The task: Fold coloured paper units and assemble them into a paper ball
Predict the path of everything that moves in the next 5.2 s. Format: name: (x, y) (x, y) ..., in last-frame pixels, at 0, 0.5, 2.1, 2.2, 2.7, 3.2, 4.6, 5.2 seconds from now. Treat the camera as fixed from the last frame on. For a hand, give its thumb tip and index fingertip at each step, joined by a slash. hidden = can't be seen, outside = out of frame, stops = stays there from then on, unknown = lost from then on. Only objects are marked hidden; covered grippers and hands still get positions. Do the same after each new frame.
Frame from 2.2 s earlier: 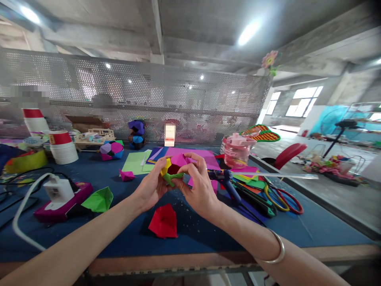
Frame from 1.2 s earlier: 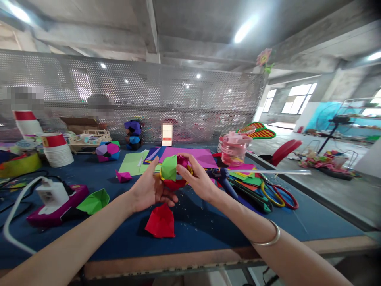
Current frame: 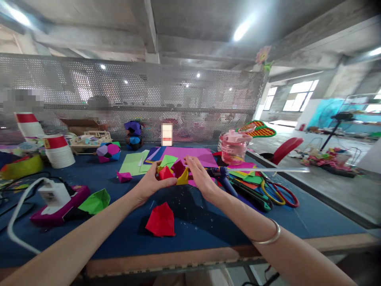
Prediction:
partly assembled multicoloured paper ball: (172, 171) (157, 158) (139, 142) (142, 143) (143, 145) (145, 144) (165, 165) (166, 166)
red folded paper unit: (161, 220) (161, 220) (162, 183) (173, 184) stops
green folded paper unit: (95, 202) (95, 202) (95, 202) hidden hidden hidden (180, 169) (183, 162)
left hand: (177, 178)/(169, 163) (161, 160)/(153, 155) (145, 148)/(135, 140) (148, 150)/(137, 140) (150, 153)/(139, 140) (151, 156)/(142, 141) (170, 177)/(161, 151) (170, 174)/(160, 153)
right hand: (186, 156)/(182, 162) (174, 172)/(178, 177) (168, 186)/(156, 173) (145, 200)/(130, 200) (94, 227)/(97, 221) (113, 196)/(114, 191) (184, 156)/(186, 156) (187, 152)/(188, 157)

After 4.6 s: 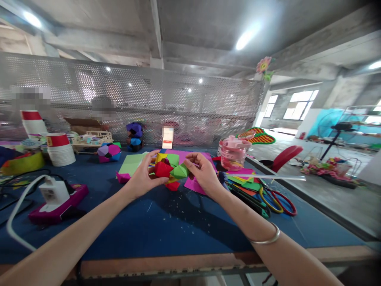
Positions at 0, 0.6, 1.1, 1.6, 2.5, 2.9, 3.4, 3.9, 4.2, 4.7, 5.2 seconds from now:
partly assembled multicoloured paper ball: (165, 167) (165, 168) (166, 169) (165, 170) (166, 172) (165, 174) (165, 174) (168, 174) (169, 170) (170, 166) (177, 172)
green folded paper unit: (179, 172) (182, 165) (178, 160) (176, 161) (174, 164) (172, 166) (172, 167) (171, 165) (168, 159) (174, 170) (171, 172)
left hand: (170, 180)/(162, 153) (169, 176)/(160, 155) (171, 177)/(161, 157) (170, 177)/(159, 155) (171, 180)/(164, 158) (171, 180)/(164, 158) (171, 180)/(164, 159) (169, 175)/(164, 155) (163, 169)/(162, 152) (168, 178)/(169, 157) (167, 170)/(169, 166)
right hand: (184, 159)/(186, 159) (187, 155)/(187, 161) (187, 159)/(188, 161) (184, 162)/(183, 161) (185, 166)/(176, 155) (183, 169)/(173, 159) (182, 170)/(172, 159) (181, 169)/(180, 149) (189, 158)/(184, 156) (181, 165)/(173, 165) (176, 172)/(179, 165)

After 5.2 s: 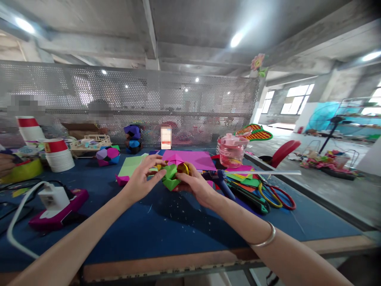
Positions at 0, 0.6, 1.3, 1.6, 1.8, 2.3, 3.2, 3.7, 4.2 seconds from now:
partly assembled multicoloured paper ball: (175, 172) (175, 174) (175, 174) (175, 174) (175, 174) (173, 174) (166, 165) (145, 148) (164, 172)
red folded paper unit: (171, 188) (171, 188) (171, 188) (171, 188) (171, 188) (171, 188) (171, 188) (171, 183) (178, 166)
green folded paper unit: (170, 172) (164, 174) (164, 174) (164, 173) (163, 173) (160, 172) (155, 161) (135, 148) (157, 166)
left hand: (165, 171)/(167, 167) (161, 166)/(159, 172) (160, 164)/(162, 167) (167, 174)/(165, 169) (171, 183)/(169, 169) (168, 178)/(168, 165) (157, 163)/(159, 159) (140, 146)/(141, 148) (163, 169)/(160, 165)
right hand: (175, 172)/(178, 165) (173, 175)/(177, 160) (172, 175)/(176, 163) (174, 174)/(177, 163) (174, 175)/(178, 161) (174, 174)/(177, 160) (184, 160)/(181, 156) (170, 189)/(170, 184) (184, 160)/(183, 157)

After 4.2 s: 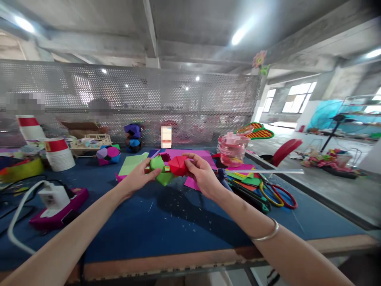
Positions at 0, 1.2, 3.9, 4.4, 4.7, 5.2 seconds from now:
partly assembled multicoloured paper ball: (165, 171) (166, 179) (166, 179) (168, 179) stops
red folded paper unit: (178, 165) (175, 173) (173, 171) (175, 170) (175, 172) (176, 174)
green folded paper unit: (157, 164) (160, 169) hidden (164, 168) (165, 170) (164, 175)
right hand: (184, 159)/(183, 156) (181, 167)/(178, 164) (171, 173)/(171, 160) (174, 171)/(174, 160) (173, 173)/(173, 161) (179, 169)/(174, 163)

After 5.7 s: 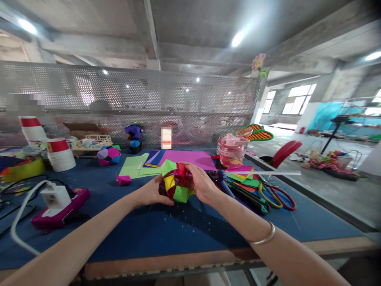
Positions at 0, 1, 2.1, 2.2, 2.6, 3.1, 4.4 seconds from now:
partly assembled multicoloured paper ball: (173, 182) (169, 172) (168, 177) (166, 176) (165, 177) (161, 173) (161, 173)
red folded paper unit: (184, 176) (187, 168) (183, 173) (181, 172) (182, 176) (185, 168) hidden
green folded paper unit: (168, 168) (176, 164) (173, 170) (170, 169) (170, 172) (179, 160) (167, 176)
left hand: (175, 204)/(178, 174) (170, 185)/(169, 165) (164, 166)/(169, 166) (162, 165)/(167, 165) (162, 166)/(167, 167) (160, 163)/(163, 163) (158, 162)/(164, 159)
right hand: (184, 166)/(178, 163) (189, 163)/(183, 162) (176, 171)/(178, 166) (175, 175)/(178, 164) (175, 188)/(172, 165) (179, 172)/(181, 149) (180, 181)/(166, 160)

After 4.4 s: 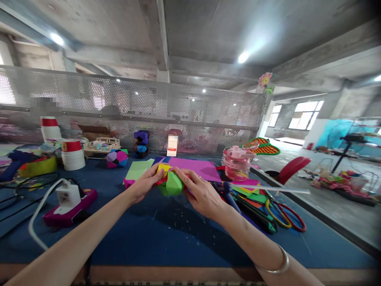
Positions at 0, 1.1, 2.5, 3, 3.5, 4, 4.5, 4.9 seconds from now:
partly assembled multicoloured paper ball: (168, 180) (162, 176) (167, 175) (168, 176) (168, 176) (170, 178) (171, 183) (175, 185)
green folded paper unit: (174, 184) (161, 247) (178, 183) (178, 183) (177, 183) (177, 183) (173, 177) (171, 177)
left hand: (167, 169)/(171, 166) (163, 164)/(164, 165) (169, 170)/(171, 167) (171, 172)/(172, 166) (171, 171)/(172, 168) (179, 179)/(174, 168) (177, 174)/(174, 168) (175, 171)/(172, 169)
right hand: (186, 189)/(175, 168) (178, 202)/(175, 187) (183, 181)/(184, 183) (184, 181)/(186, 183) (182, 180)/(187, 189) (182, 179)/(188, 190) (178, 187)/(176, 180) (176, 193)/(177, 189)

